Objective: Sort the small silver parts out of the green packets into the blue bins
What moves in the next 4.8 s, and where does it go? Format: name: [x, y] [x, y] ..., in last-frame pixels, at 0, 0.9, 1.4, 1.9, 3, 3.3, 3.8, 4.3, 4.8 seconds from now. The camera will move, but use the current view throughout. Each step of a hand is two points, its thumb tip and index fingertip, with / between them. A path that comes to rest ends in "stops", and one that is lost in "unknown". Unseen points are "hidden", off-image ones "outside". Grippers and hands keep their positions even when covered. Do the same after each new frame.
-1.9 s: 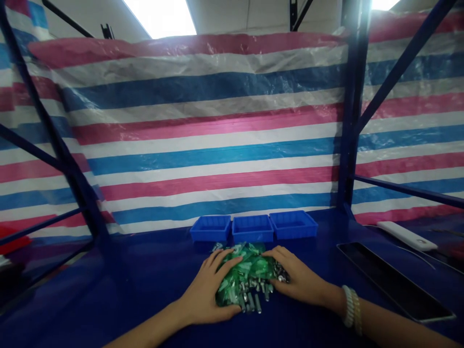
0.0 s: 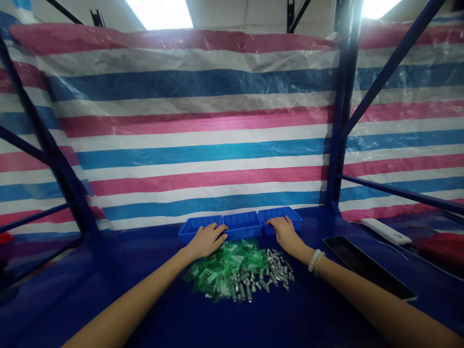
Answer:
small silver part: hidden hidden hidden [272, 238] [266, 218] [274, 214] [278, 216] stops
small silver part: hidden hidden hidden hidden hidden hidden [286, 254] [245, 247] [250, 249]
left hand: [228, 234]/[229, 230] [220, 235]/[223, 220] [273, 313]/[287, 307] [271, 291]/[278, 283] [249, 267]/[256, 263] [256, 292]/[269, 292] [255, 291]/[268, 292] [245, 243]/[245, 251] [243, 257]/[247, 249]
right hand: [279, 229]/[266, 226] [279, 230]/[265, 223] [283, 249]/[275, 248] [278, 246]/[277, 244] [270, 224]/[270, 222] [283, 229]/[280, 226] [292, 258]/[283, 253] [250, 255]/[243, 242] [251, 252]/[252, 250]

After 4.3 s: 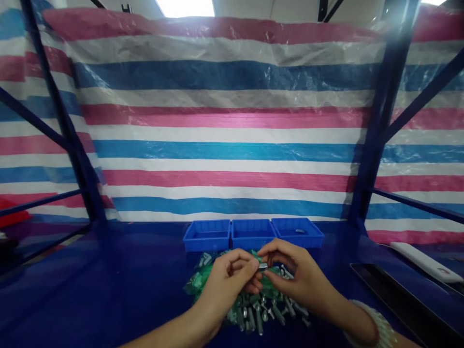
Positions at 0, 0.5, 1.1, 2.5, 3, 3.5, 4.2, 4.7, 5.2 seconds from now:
small silver part: [263, 265] [267, 267] [285, 229] stops
small silver part: hidden hidden hidden [267, 266] [278, 251] hidden hidden hidden hidden
left hand: [261, 259]/[260, 268] [257, 275]/[263, 266] [262, 287]/[271, 281] [264, 275]/[260, 271] [261, 278]/[268, 271] [263, 283]/[272, 280] [263, 282]/[272, 283] [269, 272]/[269, 275] [264, 278]/[265, 278]
right hand: [266, 274]/[259, 257] [266, 270]/[267, 267] [293, 265]/[290, 261] [273, 253]/[269, 272] [277, 256]/[281, 249] [296, 271]/[292, 266] [310, 290]/[306, 289] [278, 286]/[281, 274] [270, 263]/[272, 284]

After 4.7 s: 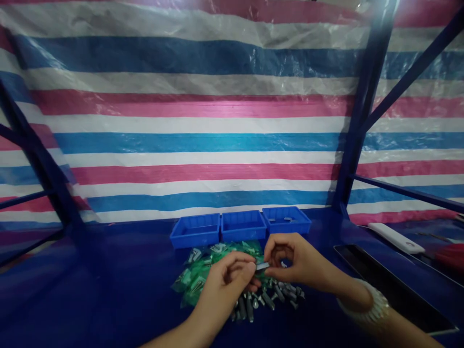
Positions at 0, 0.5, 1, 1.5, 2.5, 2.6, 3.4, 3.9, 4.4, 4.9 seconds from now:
small silver part: [262, 266] [258, 266] [282, 210] hidden hidden hidden hidden hidden hidden hidden
small silver part: hidden hidden hidden hidden hidden hidden [273, 253] [259, 269] [256, 272] [278, 215]
left hand: [257, 265]/[257, 267] [251, 271]/[252, 271] [252, 275]/[261, 262] [252, 280]/[263, 270] [250, 276]/[261, 270] [251, 276]/[261, 269] [251, 271]/[256, 266] [257, 262]/[256, 272] [251, 274]/[255, 270] [247, 275]/[253, 260]
right hand: [265, 277]/[268, 265] [257, 256]/[259, 276] [278, 214]/[281, 212] [304, 296]/[297, 289] [287, 262]/[283, 255] [283, 262]/[281, 256] [275, 252]/[278, 254] [257, 274]/[258, 269] [259, 268]/[259, 284] [282, 213]/[280, 208]

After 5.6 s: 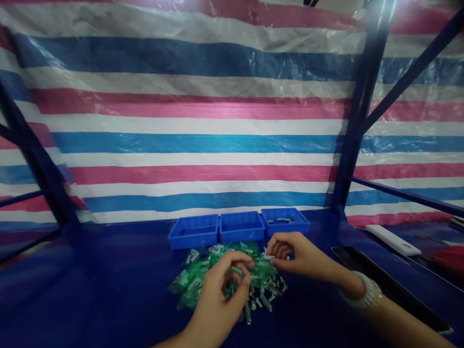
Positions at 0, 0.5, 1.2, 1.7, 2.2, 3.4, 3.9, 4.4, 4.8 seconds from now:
small silver part: [268, 256] [260, 274] [273, 228] hidden hidden hidden hidden hidden hidden
small silver part: hidden hidden hidden [275, 291] [277, 285] [278, 219] hidden hidden hidden
left hand: [249, 274]/[253, 265] [256, 268]/[255, 274] [240, 268]/[247, 270] [238, 268]/[245, 270] [253, 276]/[253, 271] [246, 279]/[257, 272] [268, 308]/[276, 305] [266, 298]/[279, 298] [252, 276]/[257, 269]
right hand: [270, 263]/[267, 259] [259, 282]/[257, 268] [274, 231]/[274, 227] [285, 292]/[281, 294] [281, 292]/[281, 290] [281, 225]/[282, 222] [275, 227]/[272, 219] [265, 238]/[264, 240] [258, 261]/[260, 279]

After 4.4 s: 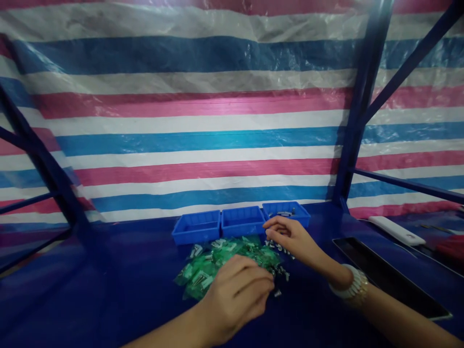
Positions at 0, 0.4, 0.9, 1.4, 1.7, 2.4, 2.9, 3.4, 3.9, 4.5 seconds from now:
pile of green packets and silver parts: [231, 270] [231, 270] [231, 270] [231, 270] [241, 273] [234, 275] [232, 276] [224, 282] stops
small silver part: hidden [258, 263] [262, 239] hidden hidden hidden hidden hidden hidden hidden
green plastic packet: hidden hidden hidden hidden hidden [241, 248] [255, 237] [195, 248] hidden hidden
left hand: [265, 288]/[278, 288] [252, 268]/[257, 261] [266, 242]/[261, 239] [274, 215]/[275, 210] [232, 298]/[241, 239] [221, 291]/[229, 254] [214, 275]/[221, 255] [175, 238]/[185, 242] [191, 235]/[192, 242] [182, 246]/[185, 252]
right hand: [265, 231]/[264, 233] [258, 254]/[260, 270] [280, 234]/[276, 228] [284, 229]/[276, 220] [276, 293]/[253, 247] [261, 260]/[240, 255] [266, 230]/[246, 228] [206, 239]/[184, 242] [245, 279]/[232, 277] [259, 333]/[243, 328]

